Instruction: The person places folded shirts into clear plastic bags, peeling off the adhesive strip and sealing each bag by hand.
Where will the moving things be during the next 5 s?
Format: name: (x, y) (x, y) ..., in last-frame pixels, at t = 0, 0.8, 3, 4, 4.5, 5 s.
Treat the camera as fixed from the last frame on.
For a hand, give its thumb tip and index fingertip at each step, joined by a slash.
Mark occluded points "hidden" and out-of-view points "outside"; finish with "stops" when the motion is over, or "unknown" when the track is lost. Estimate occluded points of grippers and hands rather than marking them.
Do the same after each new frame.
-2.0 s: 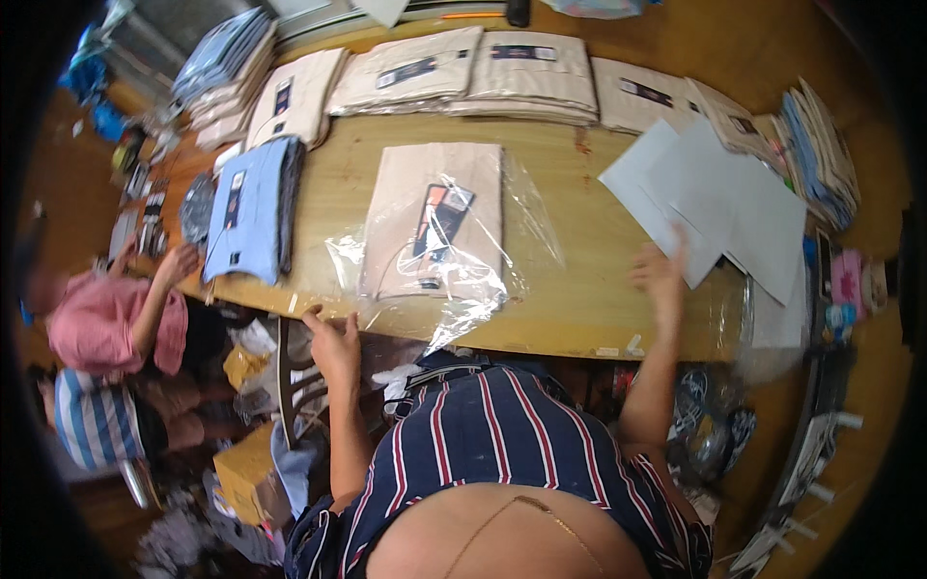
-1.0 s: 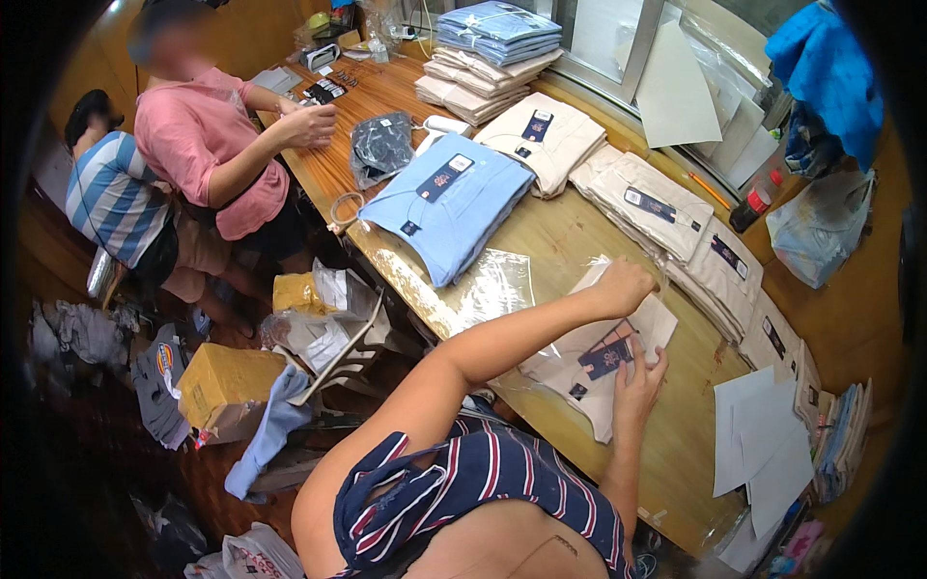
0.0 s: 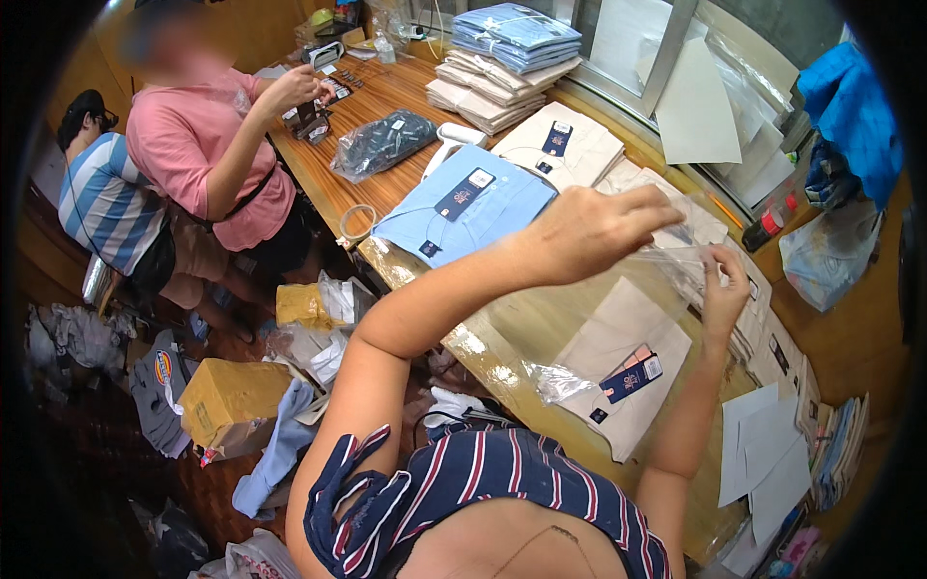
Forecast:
clear plastic bag: (616, 304) (687, 270) (826, 216) (662, 278) (667, 286) (653, 294)
left hand: (642, 241)/(676, 215) (614, 265)/(578, 184) (750, 151)/(787, 150) (614, 268)/(615, 266) (612, 273)/(613, 270) (587, 294)/(594, 290)
right hand: (706, 257)/(707, 251) (789, 274)/(789, 276) (858, 295)/(863, 280) (693, 333)/(697, 336) (691, 341)/(699, 338) (675, 358)/(681, 358)

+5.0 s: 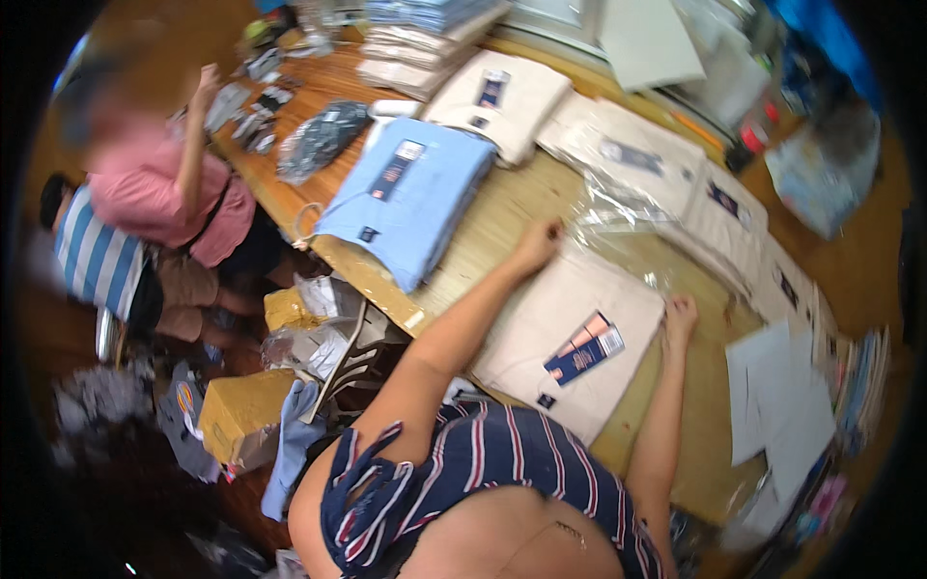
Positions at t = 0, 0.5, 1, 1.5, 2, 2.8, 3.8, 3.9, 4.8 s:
folded beige shirt with navy and orange tags: (574, 340) (599, 349) (561, 341) (582, 314) (588, 330) (576, 330) (613, 309) (609, 317) (617, 317)
clear plastic bag: (626, 232) (613, 260) (547, 327) (570, 311) (570, 328) (580, 336) (612, 304) (606, 315) (606, 319)
left hand: (552, 243)/(558, 238) (531, 267)/(536, 265) (449, 390)/(448, 391) (552, 430)/(566, 427) (559, 361)/(578, 329) (648, 344)/(661, 321) (561, 338)/(563, 333) (544, 352)/(547, 348) (542, 321)/(535, 312)
right hand: (665, 298)/(672, 297) (634, 348)/(640, 345) (586, 435)/(594, 436) (628, 404)/(631, 390) (630, 393)/(623, 360) (657, 404)/(651, 383) (663, 400)/(663, 392) (647, 408)/(646, 400) (650, 376)/(656, 362)

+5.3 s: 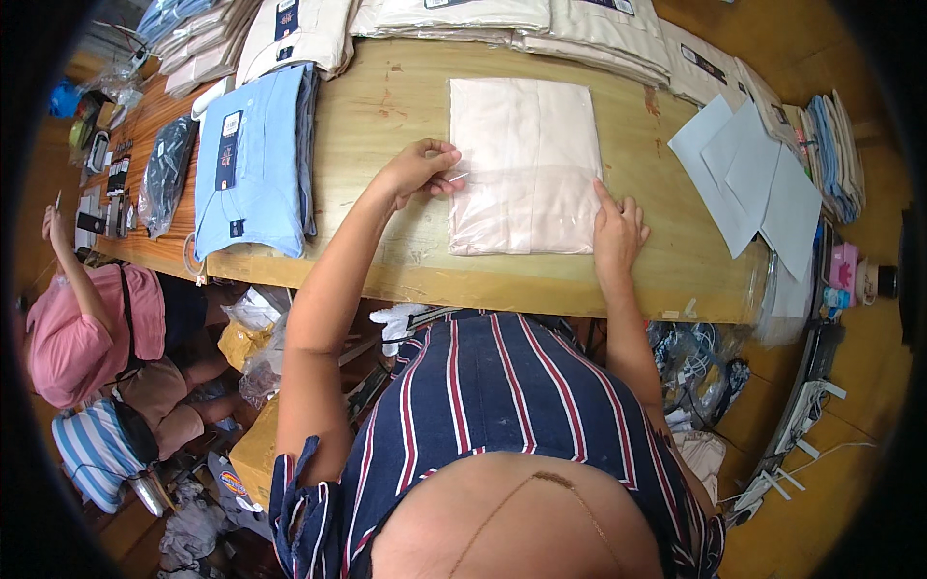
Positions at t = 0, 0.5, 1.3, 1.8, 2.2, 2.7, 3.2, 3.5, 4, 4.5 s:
folded beige shirt with navy and orange tags: (524, 166) (522, 168) (516, 162) (524, 165) (776, 157) (839, 139) (848, 153) stops
clear plastic bag: (524, 169) (522, 171) (515, 165) (524, 165) (776, 157) (839, 139) (848, 153) stops
left hand: (457, 156)/(452, 153) (451, 158)/(434, 141) (470, 210)/(461, 171) (472, 174)/(471, 188) (688, 230)/(683, 228) (676, 244)/(673, 240) (577, 244)/(568, 227) (313, 164)/(309, 153) (264, 70)/(254, 75) (273, 58)/(253, 63)
right hand: (605, 209)/(599, 184) (604, 212)/(598, 186) (564, 218)/(592, 181) (544, 249)/(540, 209) (812, 245)/(816, 234) (857, 180)/(863, 203) (866, 149)/(873, 148) (689, 23)/(670, 20) (361, 38)/(370, 35) (335, 27)/(339, 33)

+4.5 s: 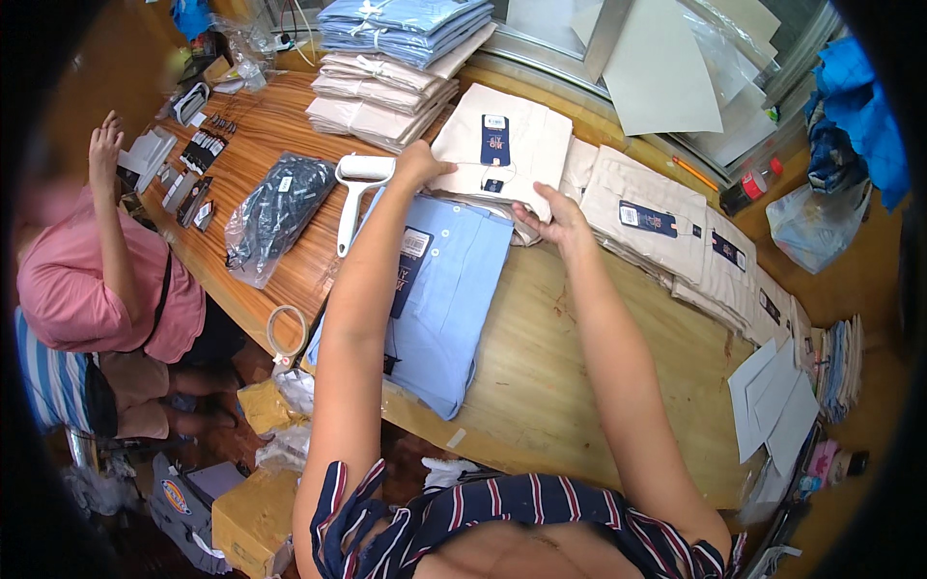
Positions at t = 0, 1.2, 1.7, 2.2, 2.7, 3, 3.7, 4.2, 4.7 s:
folded beige shirt with navy tag: (503, 145) (636, 396) (646, 402) stops
clear plastic bag: hidden hidden (779, 535) (713, 435) (712, 423) (711, 423) (714, 430) stops
white paper sheet: hidden (780, 486) (787, 531) (724, 420) (721, 401) (721, 404) (719, 405) (714, 397) (710, 395)
left hand: (455, 169)/(427, 155) (605, 429)/(614, 410) (677, 499)/(689, 481) (683, 454)/(695, 434) (702, 456)/(713, 452) (694, 475)/(713, 459) (707, 465)/(723, 453) (700, 458)/(713, 445) (701, 456)/(714, 444)
right hand: (535, 185)/(530, 188) (752, 498)/(756, 495) (788, 554)/(790, 553) (659, 489)/(663, 481) (712, 473)/(719, 459) (708, 474)/(713, 467) (702, 500)/(711, 495) (688, 502)/(694, 497) (680, 503)/(684, 501)

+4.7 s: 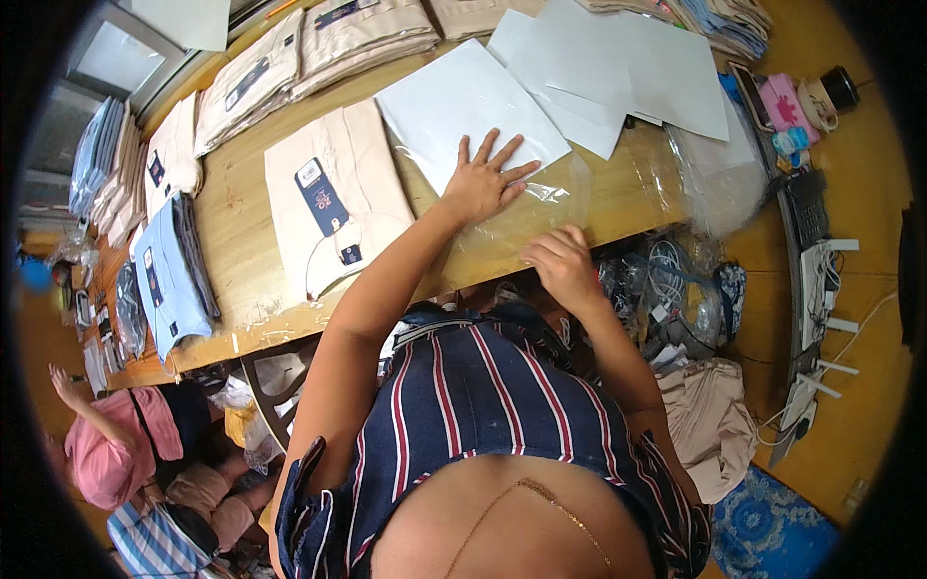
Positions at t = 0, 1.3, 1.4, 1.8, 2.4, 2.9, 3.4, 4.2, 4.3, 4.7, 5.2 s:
clear plastic bag: (490, 156) (382, 164) (352, 180) (330, 250) (297, 230) (319, 227) (203, 182) (169, 79) (166, 63) (297, 76) (300, 89)
white paper sheet: (471, 120) (695, 111) (675, 68) (662, 52) stops
left hand: (526, 186)/(537, 161) (293, 221)/(295, 244) (289, 268)/(294, 286) (301, 245)/(271, 245) (343, 149)/(342, 124) (325, 116)/(313, 95) (197, 108)/(192, 70) unknown
right hand: (531, 260)/(533, 255) (724, 169)/(732, 162) (717, 130)/(735, 128) (462, 189)/(462, 165) (383, 189)/(396, 158) (391, 162)/(405, 146) (259, 104)/(248, 42) unknown

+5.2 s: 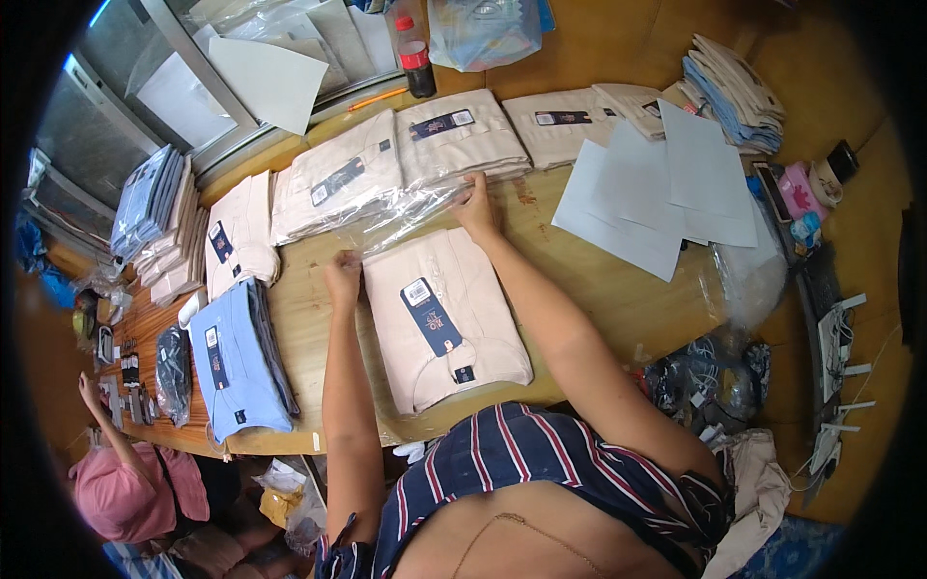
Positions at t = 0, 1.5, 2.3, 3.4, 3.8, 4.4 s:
folded beige shirt with navy tag: (443, 316) (443, 316) (443, 316) (455, 357) (438, 370) (443, 359)
clear plastic bag: (391, 195) (371, 193) (382, 195) (416, 259) (434, 361) (458, 346)
left hand: (356, 260)/(356, 255) (362, 261)/(360, 255) (362, 263)/(362, 259) (377, 341)/(379, 330) (431, 474)/(426, 475) (460, 309)/(452, 290)
right hand: (452, 205)/(467, 182) (421, 168)/(436, 150) (443, 176)/(444, 171) (506, 289)/(510, 288) (541, 393)/(541, 394) (589, 346)/(591, 327)

